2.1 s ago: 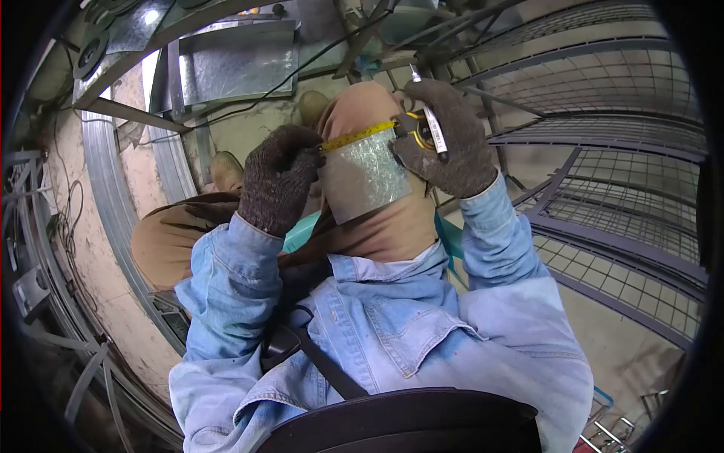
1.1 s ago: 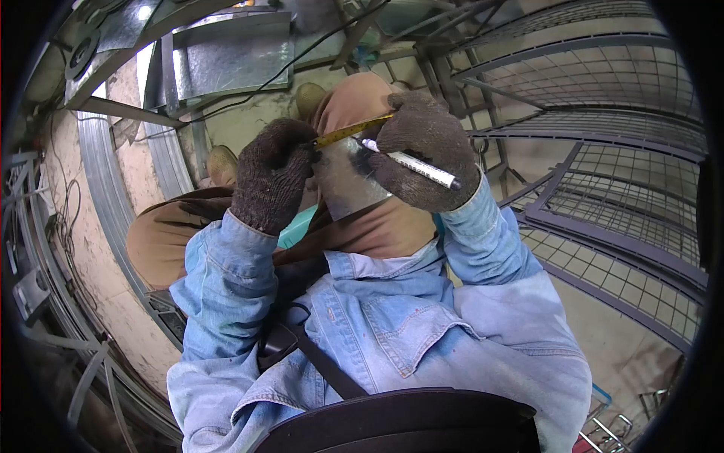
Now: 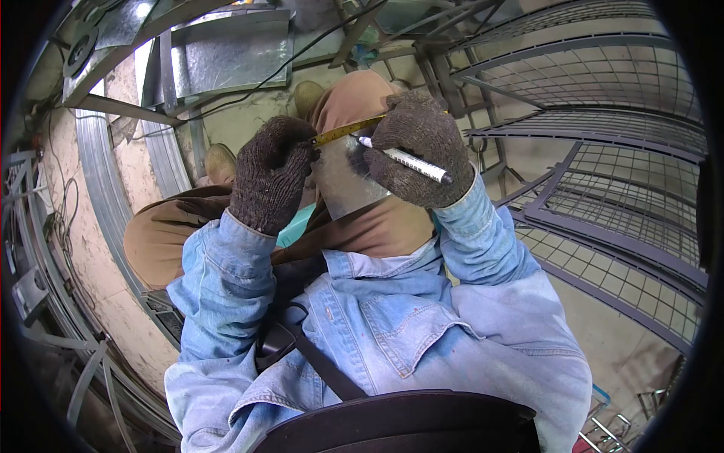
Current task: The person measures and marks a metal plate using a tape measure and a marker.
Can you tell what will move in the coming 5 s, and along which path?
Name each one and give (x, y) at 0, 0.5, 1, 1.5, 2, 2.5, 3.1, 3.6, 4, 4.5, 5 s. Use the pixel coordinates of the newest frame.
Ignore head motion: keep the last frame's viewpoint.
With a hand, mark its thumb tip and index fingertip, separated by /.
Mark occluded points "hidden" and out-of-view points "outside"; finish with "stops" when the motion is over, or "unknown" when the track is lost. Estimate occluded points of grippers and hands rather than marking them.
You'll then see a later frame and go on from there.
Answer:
small square metal plate: (348, 176) (348, 175) (361, 169) (359, 168) (366, 166) (363, 164) (364, 177) (371, 161) (383, 153) (376, 115) (376, 115)
yellow and black tape measure: (364, 125) (365, 124) (407, 119) (415, 130) (412, 130) (407, 249) stops
white marker pen: (403, 159) (409, 158) (456, 140) (450, 134) (442, 138) (427, 268) (410, 132) (442, 131) (466, 138) (473, 155) (452, 111)
steel try square with black handle: (294, 274) (294, 274) (294, 274) (294, 274) (294, 274) (294, 274) (294, 274) (225, 288) (135, 259) (328, 149) (325, 160)
left hand: (309, 145)/(310, 135) (307, 143)/(310, 134) (307, 147)/(308, 138) (305, 147)/(307, 137) (326, 155)/(317, 133) (327, 156)/(315, 118) (285, 156)/(275, 116) (179, 312)/(136, 267) (66, 337)/(46, 301) (286, 157)/(286, 143) (294, 171)/(298, 154)
right hand: (364, 159)/(377, 145) (370, 158)/(380, 138) (415, 127)/(423, 101) (413, 147)/(433, 95) (407, 151)/(425, 100) (398, 271)/(397, 252) (402, 125)/(384, 98) (428, 133)/(418, 98) (434, 145)/(436, 117) (434, 168)/(432, 159) (436, 151)/(431, 73)

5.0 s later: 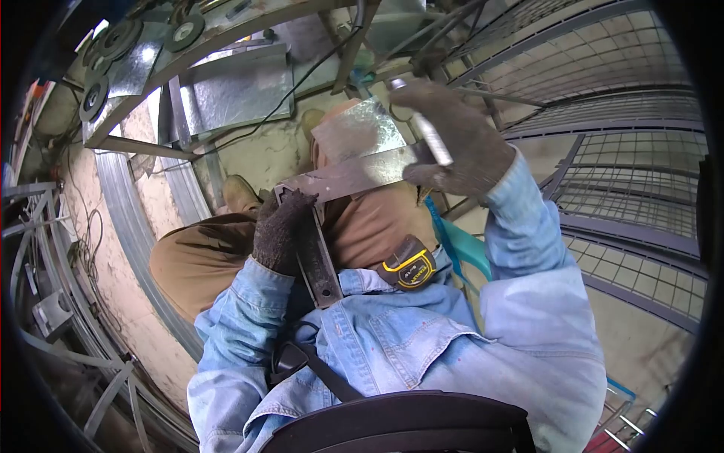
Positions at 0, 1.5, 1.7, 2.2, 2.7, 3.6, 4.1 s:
small square metal plate: (360, 138) (349, 154) (351, 152) stops
white marker pen: (425, 129) (393, 151) (394, 151) (394, 154) (406, 151) stops
left hand: (298, 198)/(301, 182) (315, 185)/(321, 177) (317, 183)/(322, 175) (316, 182)/(323, 177) (314, 181)/(322, 177) (318, 184)/(316, 175) (316, 185)/(324, 181)
right hand: (418, 168)/(398, 97) (387, 193)/(376, 117) (389, 189)/(378, 116) (384, 192)/(377, 118) (401, 183)/(388, 113) stops

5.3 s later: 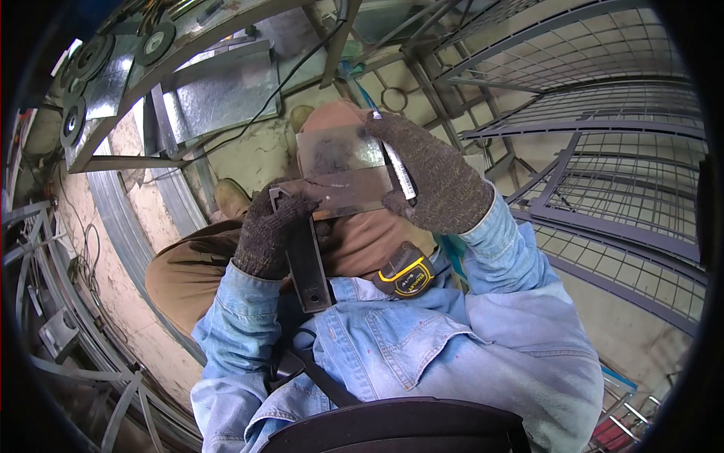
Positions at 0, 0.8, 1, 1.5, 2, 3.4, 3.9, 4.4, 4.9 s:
small square metal plate: (342, 160) (343, 159) (343, 159) (334, 166) (324, 165) (339, 159) (345, 160) (342, 167) (346, 178)
white marker pen: (396, 162) (397, 162) (406, 156) (377, 140) (351, 152) (401, 144) (442, 141) (408, 147) (482, 133)
steel try square with black handle: (325, 196) (325, 196) (324, 196) (325, 194) (324, 196) (329, 193) (331, 190) (328, 192) (196, 207)
left hand: (304, 198)/(305, 184) (308, 197)/(308, 186) (303, 196)/(306, 186) (302, 198)/(306, 187) (303, 195)/(307, 185) (303, 197)/(312, 190) (301, 195)/(308, 188) (300, 196)/(303, 187) (132, 244)/(130, 222)
right hand: (391, 192)/(375, 125) (395, 193)/(374, 126) (395, 188)/(387, 118) (348, 155)/(350, 143) (327, 176)/(329, 159) (376, 161)/(375, 154) (423, 153)/(420, 148) (392, 180)/(389, 128) (455, 149)/(465, 124)

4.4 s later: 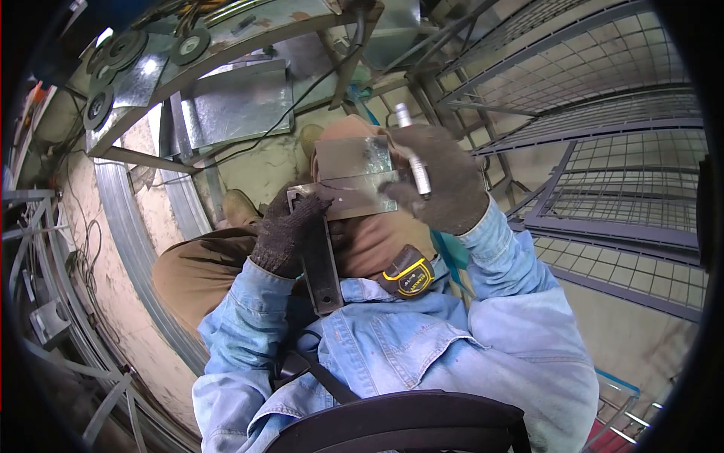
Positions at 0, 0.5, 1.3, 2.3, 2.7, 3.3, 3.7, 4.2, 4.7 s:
small square metal plate: (355, 170) (359, 178) (358, 178) (361, 187) (364, 192) (368, 197) stops
yellow and black tape measure: (408, 273) (408, 273) (408, 273) (407, 279) (412, 272) (430, 210) (429, 197) (412, 208) (427, 154)
white marker pen: (413, 152) (475, 140) (412, 130) (425, 258) (424, 247) (444, 184) (448, 169) (411, 173) (429, 121)
steel try square with black handle: (339, 196) (221, 199) (210, 289) stops
left hand: (316, 196)/(318, 189) (150, 226)/(149, 207) (162, 315)/(147, 302) (336, 196)/(320, 167) (332, 194)/(324, 166) (348, 170)/(349, 152) (362, 174)/(366, 148) (385, 218)/(386, 176) (318, 188)/(311, 179)
right hand: (399, 181)/(398, 134) (453, 155)/(460, 132) (396, 160)/(401, 118) (414, 306)/(408, 271) (408, 289)/(404, 255) (430, 230)/(439, 177) (425, 218)/(440, 160) (403, 235)/(397, 168) (417, 163)/(420, 116)

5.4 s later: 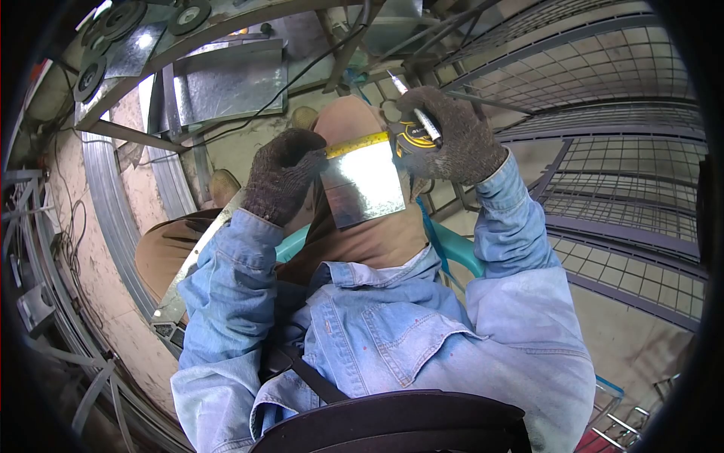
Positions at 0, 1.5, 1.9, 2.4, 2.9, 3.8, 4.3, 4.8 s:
small square metal plate: (362, 181) (363, 208) (360, 211) (356, 188) (355, 188) (350, 184) stops
yellow and black tape measure: (414, 138) (422, 191) (423, 189) (426, 163) (420, 169) (411, 149) (418, 146) (411, 135)
white marker pen: (416, 110) (427, 160) (430, 160) (431, 127) (430, 142) (418, 120) (426, 113) (412, 109)
left hand: (320, 154)/(318, 148) (319, 206)/(310, 202) (320, 188)/(316, 184) (316, 181)/(312, 182) (321, 157)/(318, 145) (311, 155)/(311, 147) (309, 153)/(308, 144) (310, 170)/(305, 170)
right hand: (401, 154)/(405, 105) (408, 204)/(414, 160) (408, 198)/(417, 159) (413, 180)/(424, 124) (404, 182)/(419, 139) (395, 171)/(407, 116) (404, 160)/(416, 114) (399, 148)/(402, 105)

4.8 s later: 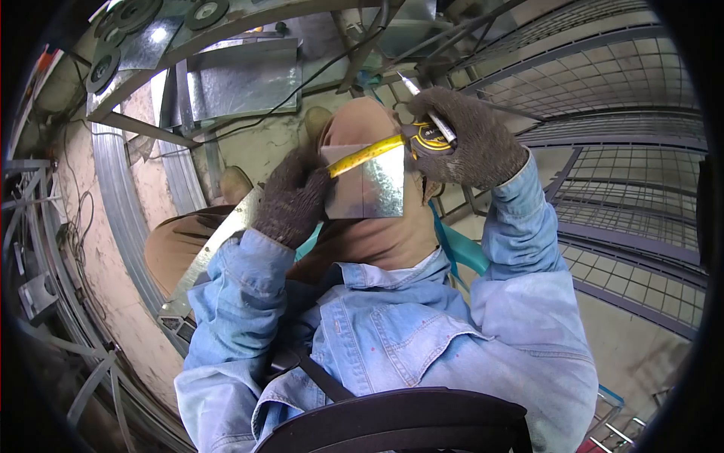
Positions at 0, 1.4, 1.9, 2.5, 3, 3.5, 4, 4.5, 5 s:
small square metal plate: (364, 182) (374, 142) (373, 141) (363, 147) (365, 146) (366, 148) (376, 143) (376, 143) (365, 139)
yellow and black tape measure: (428, 138) (454, 173) (444, 155) (427, 187) (428, 186) (446, 177) (469, 156) (436, 102) (439, 157)
white marker pen: (430, 112) (460, 148) (446, 128) (433, 160) (437, 159) (451, 145) (477, 125) (425, 73) (442, 118)
left hand: (326, 170)/(321, 169) (333, 165)/(332, 155) (334, 167)/(331, 163) (330, 175)/(331, 171) (332, 175)/(332, 170) (332, 174)/(332, 164) (318, 173)/(319, 172) (350, 180)/(349, 183) (340, 173)/(337, 165)
right hand: (416, 151)/(420, 108) (441, 187)/(448, 144) (430, 165)/(435, 124) (418, 201)/(423, 158) (420, 206)/(427, 152) (434, 192)/(438, 147) (458, 162)/(468, 121) (425, 113)/(412, 72) (428, 165)/(433, 112)

